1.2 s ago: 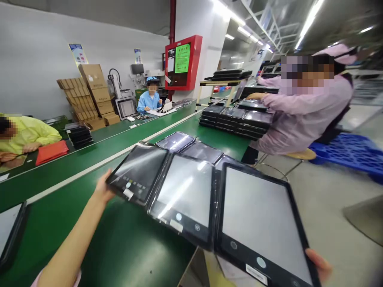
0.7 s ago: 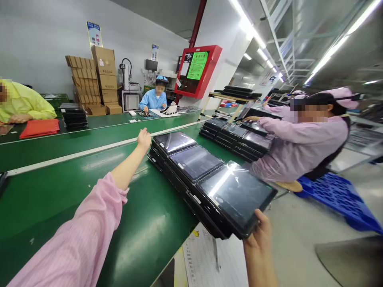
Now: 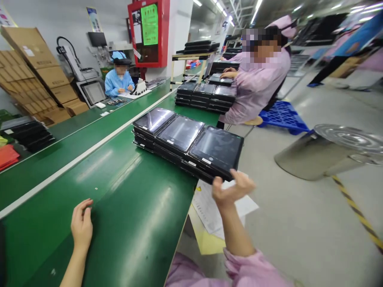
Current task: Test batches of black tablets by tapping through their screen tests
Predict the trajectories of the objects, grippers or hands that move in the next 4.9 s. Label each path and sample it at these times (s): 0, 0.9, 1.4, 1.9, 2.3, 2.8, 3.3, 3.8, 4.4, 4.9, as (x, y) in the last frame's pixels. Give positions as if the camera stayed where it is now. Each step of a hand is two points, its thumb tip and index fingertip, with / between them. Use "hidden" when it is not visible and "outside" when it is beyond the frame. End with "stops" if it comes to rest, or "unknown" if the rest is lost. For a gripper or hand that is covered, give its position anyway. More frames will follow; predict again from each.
left hand: (88, 208)/(92, 204) outside outside outside unknown
right hand: (217, 177)/(229, 171) (31, 228)/(29, 239) (38, 227)/(33, 244) (84, 285)/outside (155, 226)/(148, 249) (142, 201)/(138, 199) (150, 205)/(143, 211) outside/(117, 273) (120, 276)/(112, 275) outside/(103, 281)

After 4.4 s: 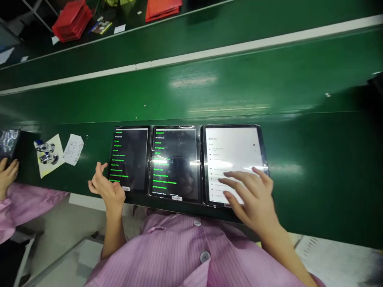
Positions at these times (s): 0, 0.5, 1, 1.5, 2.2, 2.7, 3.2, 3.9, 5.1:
left hand: (113, 182)/(99, 163) (113, 183)/(102, 162) (122, 189)/(116, 161) (150, 188)/(146, 163) (158, 183)/(153, 163) (157, 185)/(153, 165) (165, 177)/(159, 160) (165, 176)/(157, 158) (167, 178)/(153, 156)
right hand: (223, 189)/(216, 180) (202, 195)/(204, 173) (256, 206)/(245, 181) (241, 193)/(235, 175) (246, 195)/(239, 182) (235, 179)/(226, 167) (241, 188)/(226, 176) (263, 165)/(274, 141) (233, 188)/(234, 168)

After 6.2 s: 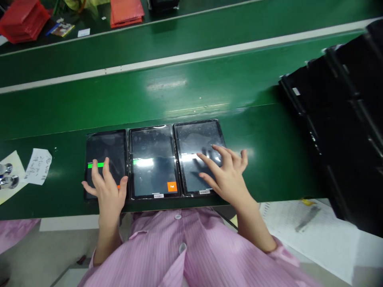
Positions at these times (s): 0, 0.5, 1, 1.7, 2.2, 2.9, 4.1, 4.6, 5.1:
left hand: (125, 174)/(107, 159) (124, 171)/(107, 153) (111, 145)/(107, 126) (128, 155)/(128, 134) (115, 147)/(116, 138) (108, 147)/(104, 148) (176, 131)/(171, 120) (169, 116)/(163, 128) (123, 122)/(119, 135)
right hand: (199, 171)/(198, 155) (202, 165)/(204, 146) (177, 150)/(168, 131) (166, 157)/(160, 135) (202, 142)/(201, 120) (198, 136)/(195, 119) (214, 94)/(208, 117) (229, 96)/(212, 103) (230, 98)/(212, 104)

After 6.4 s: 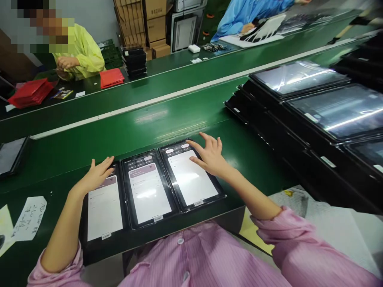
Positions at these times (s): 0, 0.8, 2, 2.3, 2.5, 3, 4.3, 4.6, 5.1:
left hand: (112, 168)/(114, 157) (99, 197)/(101, 178) (81, 207)/(80, 198) (80, 211)/(80, 206) (81, 211)/(79, 205) (85, 224)/(81, 212) (133, 230)/(137, 223) (134, 232)/(136, 225) (73, 225)/(77, 218)
right hand: (190, 157)/(188, 143) (158, 178)/(156, 157) (164, 194)/(160, 177) (201, 175)/(200, 164) (206, 173)/(203, 164) (215, 160)/(214, 153) (179, 217)/(176, 198) (178, 217)/(174, 199) (176, 216)/(174, 194)

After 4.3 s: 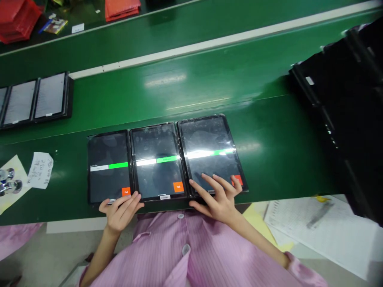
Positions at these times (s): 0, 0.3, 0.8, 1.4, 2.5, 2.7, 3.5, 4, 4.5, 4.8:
left hand: (138, 200)/(142, 196) (139, 201)/(142, 197) (81, 186)/(85, 179) (89, 197)/(84, 178) (89, 195)/(85, 177) (93, 194)/(84, 178) (122, 135)/(124, 133) (126, 147)/(119, 131) (128, 145)/(121, 136) (128, 145)/(124, 135)
right hand: (188, 198)/(189, 182) (186, 197)/(186, 181) (185, 198)/(189, 178) (179, 200)/(179, 184) (182, 210)/(181, 205) (167, 205)/(167, 200) (198, 196)/(197, 186) (239, 147)/(236, 136) (230, 139)/(229, 133) (229, 138)/(227, 130)

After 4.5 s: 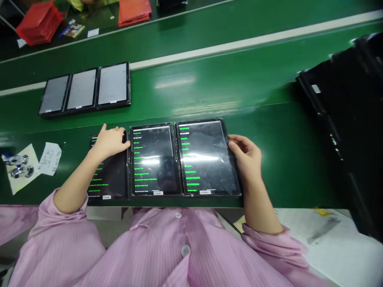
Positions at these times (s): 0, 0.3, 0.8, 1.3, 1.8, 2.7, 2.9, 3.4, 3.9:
left hand: (129, 141)/(124, 133) (129, 141)/(127, 132) (129, 141)/(127, 130) (128, 139)/(125, 130) (138, 129)/(140, 124) (172, 140)/(173, 138) (173, 138)/(174, 138) (171, 144)/(173, 142) (175, 139)/(173, 140)
right hand: (227, 142)/(228, 136) (227, 141)/(226, 133) (229, 140)/(226, 133) (229, 140)/(226, 133) (228, 140)/(226, 133) (229, 140)/(226, 133) (228, 140)/(225, 131) (227, 139)/(224, 127) (227, 140)/(224, 127)

